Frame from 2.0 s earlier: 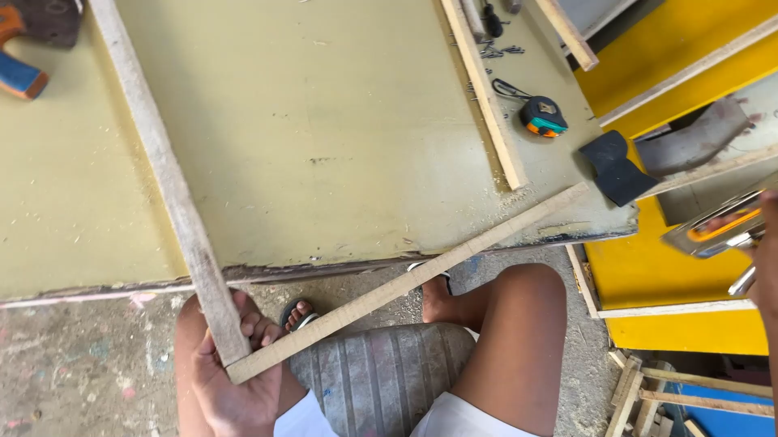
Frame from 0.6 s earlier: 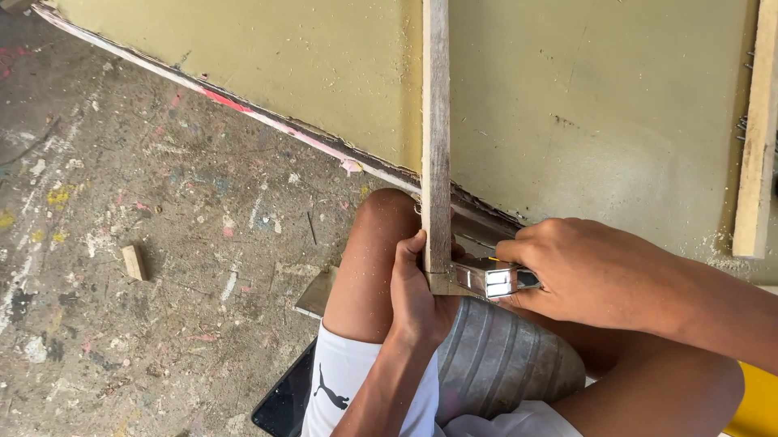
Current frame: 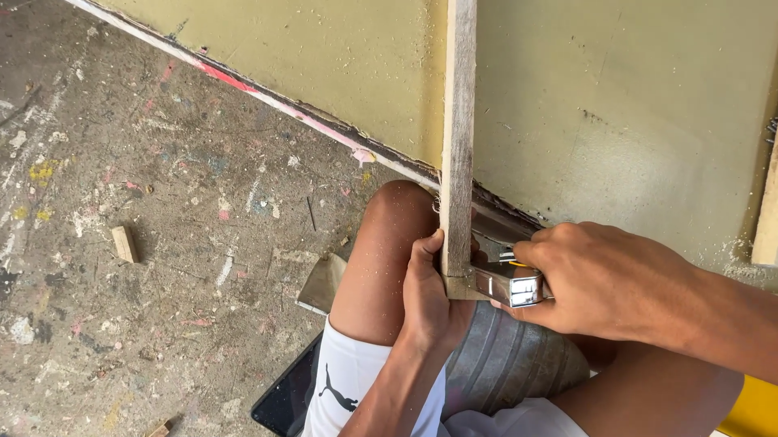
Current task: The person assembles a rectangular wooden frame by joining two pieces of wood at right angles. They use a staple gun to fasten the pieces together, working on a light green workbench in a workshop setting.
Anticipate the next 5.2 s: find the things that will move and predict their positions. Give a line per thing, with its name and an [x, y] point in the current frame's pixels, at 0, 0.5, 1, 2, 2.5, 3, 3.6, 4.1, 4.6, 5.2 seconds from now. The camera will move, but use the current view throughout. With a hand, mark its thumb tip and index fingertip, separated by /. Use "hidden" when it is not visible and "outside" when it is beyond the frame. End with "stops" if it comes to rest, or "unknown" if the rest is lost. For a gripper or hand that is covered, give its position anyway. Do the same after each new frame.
chrome and yellow staple gun: [511, 284] [512, 284] [546, 283] [520, 268] [513, 293] [506, 291] [518, 290] [515, 290] [502, 287] [533, 284]
left hand: [441, 232]/[466, 233] [439, 233]/[462, 236] [440, 232]/[477, 215] [441, 235]/[471, 230] [445, 235]/[477, 235] [443, 234]/[472, 235] stops
right hand: [503, 309]/[552, 295] [496, 306]/[546, 293] [555, 307]/[590, 307] [515, 295]/[572, 300] [528, 319]/[547, 308] [501, 313]/[547, 306] [529, 312]/[556, 310] [521, 313]/[557, 308] [486, 308]/[536, 301] [550, 310]/[564, 301]

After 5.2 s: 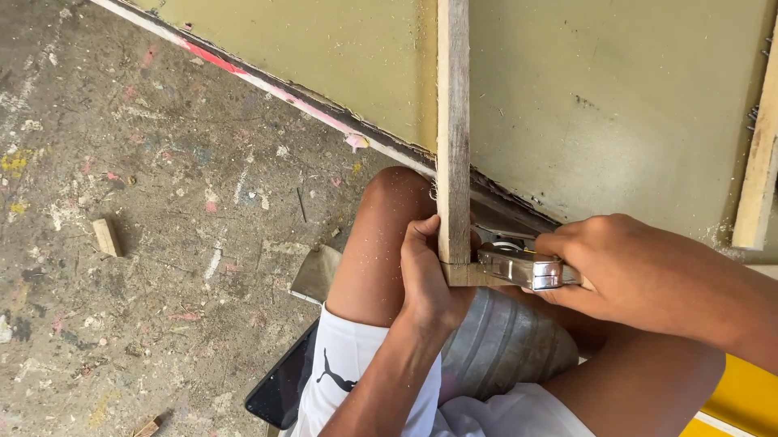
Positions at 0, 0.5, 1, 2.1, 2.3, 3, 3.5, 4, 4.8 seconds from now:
L-shaped wooden frame: [453, 194] [452, 196] [453, 196] [454, 194] [453, 194] [453, 196] [450, 190] [453, 190] [495, 224]
chrome and yellow staple gun: [525, 268] [514, 277] [512, 273] [522, 286] [499, 282] [493, 274] [563, 302] [512, 408] hidden
left hand: [440, 219]/[462, 226] [439, 220]/[461, 220] [437, 218]/[466, 221] [433, 213]/[466, 215] [425, 197]/[467, 217] [427, 202]/[457, 224] [423, 198]/[449, 223] [439, 198]/[481, 207] [507, 240]/[545, 282]
right hand: [542, 293]/[556, 284] [536, 296]/[553, 284] [507, 296]/[553, 285] [556, 306]/[552, 284] [531, 298]/[538, 279] [493, 298]/[527, 280] [606, 324]/[581, 297] [427, 350]/[429, 340] unknown

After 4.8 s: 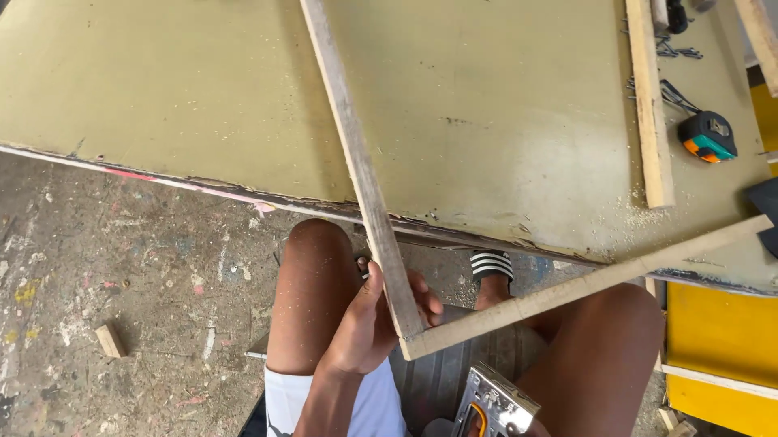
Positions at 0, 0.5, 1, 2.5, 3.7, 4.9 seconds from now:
L-shaped wooden frame: [384, 249] [386, 253] [386, 253] [438, 237] [428, 242] [424, 242]
chrome and yellow staple gun: hidden hidden hidden [412, 369] [390, 379] [387, 373]
left hand: [369, 263]/[423, 291] [397, 347]/[402, 343] unknown

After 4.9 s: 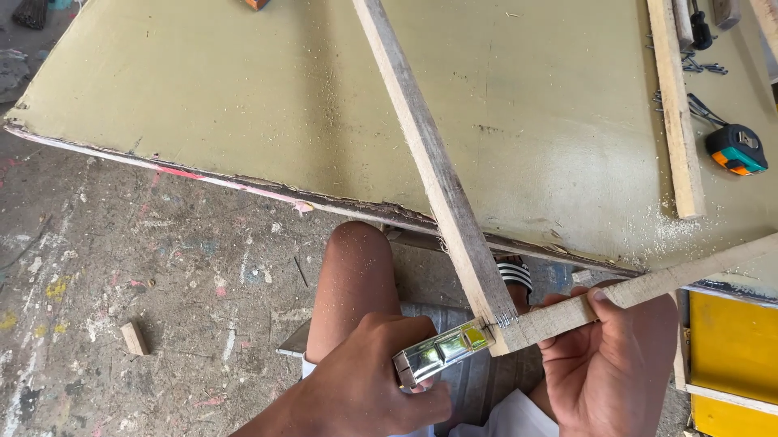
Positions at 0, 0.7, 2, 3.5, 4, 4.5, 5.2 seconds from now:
chrome and yellow staple gun: [442, 353] [454, 351] [442, 341] [364, 408] [423, 385] [433, 353] [416, 338]
left hand: [438, 383]/[412, 382] [462, 366]/[437, 353] [455, 353]/[432, 353] outside/[380, 429] [425, 419]/[428, 395] [427, 384]/[414, 370] [432, 407]/[419, 369]
right hand: [596, 293]/[594, 290] [602, 293]/[598, 298] [579, 292]/[568, 299] [599, 289]/[589, 294] [604, 292]/[585, 298] [600, 295]/[584, 298] [614, 292]/[589, 296]

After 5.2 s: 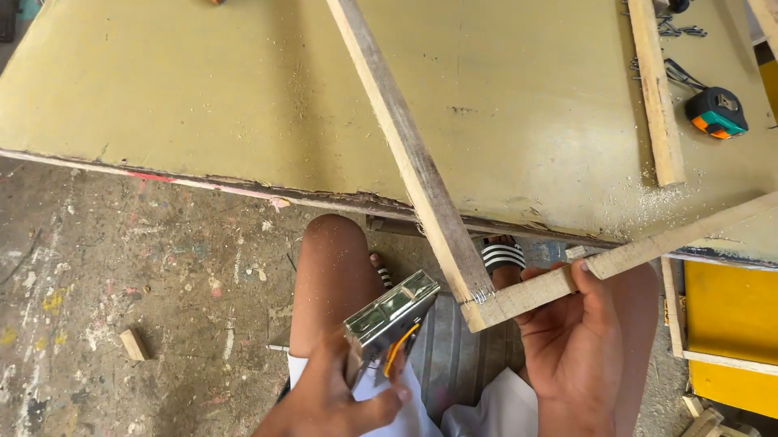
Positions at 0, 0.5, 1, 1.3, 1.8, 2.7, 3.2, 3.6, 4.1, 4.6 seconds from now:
L-shaped wooden frame: [441, 221] [442, 223] [442, 225] [443, 224] [449, 224] [442, 219] [439, 219] [428, 224] [414, 229] [416, 231]
chrome and yellow staple gun: [389, 325] [400, 368] [403, 345] [421, 340] [428, 331] [379, 364] [384, 362] [373, 342] [381, 359] [395, 358]
left hand: [407, 391]/[394, 355] [403, 380]/[420, 346] [417, 373]/[408, 352] [423, 371]/[408, 353] [436, 349]/[411, 343] [410, 430]/[390, 351] [412, 430]/[401, 355] [403, 396]/[399, 342] [408, 394]/[402, 360] [411, 385]/[373, 412]
right hand: [581, 264]/[557, 270] [583, 266]/[573, 267] [585, 267]/[573, 267] [586, 267]/[576, 263] [580, 263]/[600, 239] [584, 265]/[563, 273] [578, 268]/[558, 272] [562, 274]/[538, 282] [527, 277]/[514, 282] [529, 277]/[513, 283]

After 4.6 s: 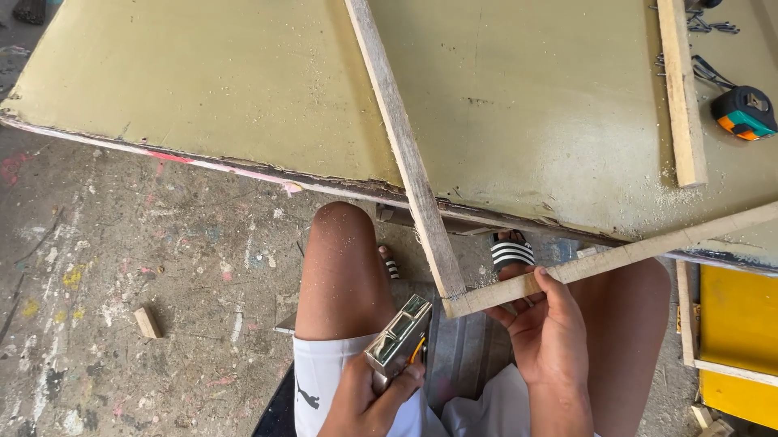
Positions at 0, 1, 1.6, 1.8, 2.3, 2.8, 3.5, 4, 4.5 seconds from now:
L-shaped wooden frame: [427, 218] [490, 211] [488, 215] [489, 213] [483, 214] stops
chrome and yellow staple gun: [399, 342] [473, 320] [444, 359] [423, 372] [437, 366] [425, 357] [473, 343] [468, 331] [465, 323]
left hand: [413, 370]/[375, 393] [445, 355]/[454, 336] [427, 328]/[447, 331] [411, 379]/[437, 355] [426, 433]/[447, 365] [430, 405]/[434, 376] [435, 380]/[452, 331] [425, 365]/[446, 319] [435, 349]/[450, 324]
right hand: [539, 270]/[522, 275] [629, 258]/[624, 252] [633, 262]/[629, 256] [632, 259]/[630, 257] [627, 256]/[619, 255] [623, 255]/[619, 253] [622, 261]/[620, 251] [626, 260]/[618, 252] [627, 259]/[616, 260]

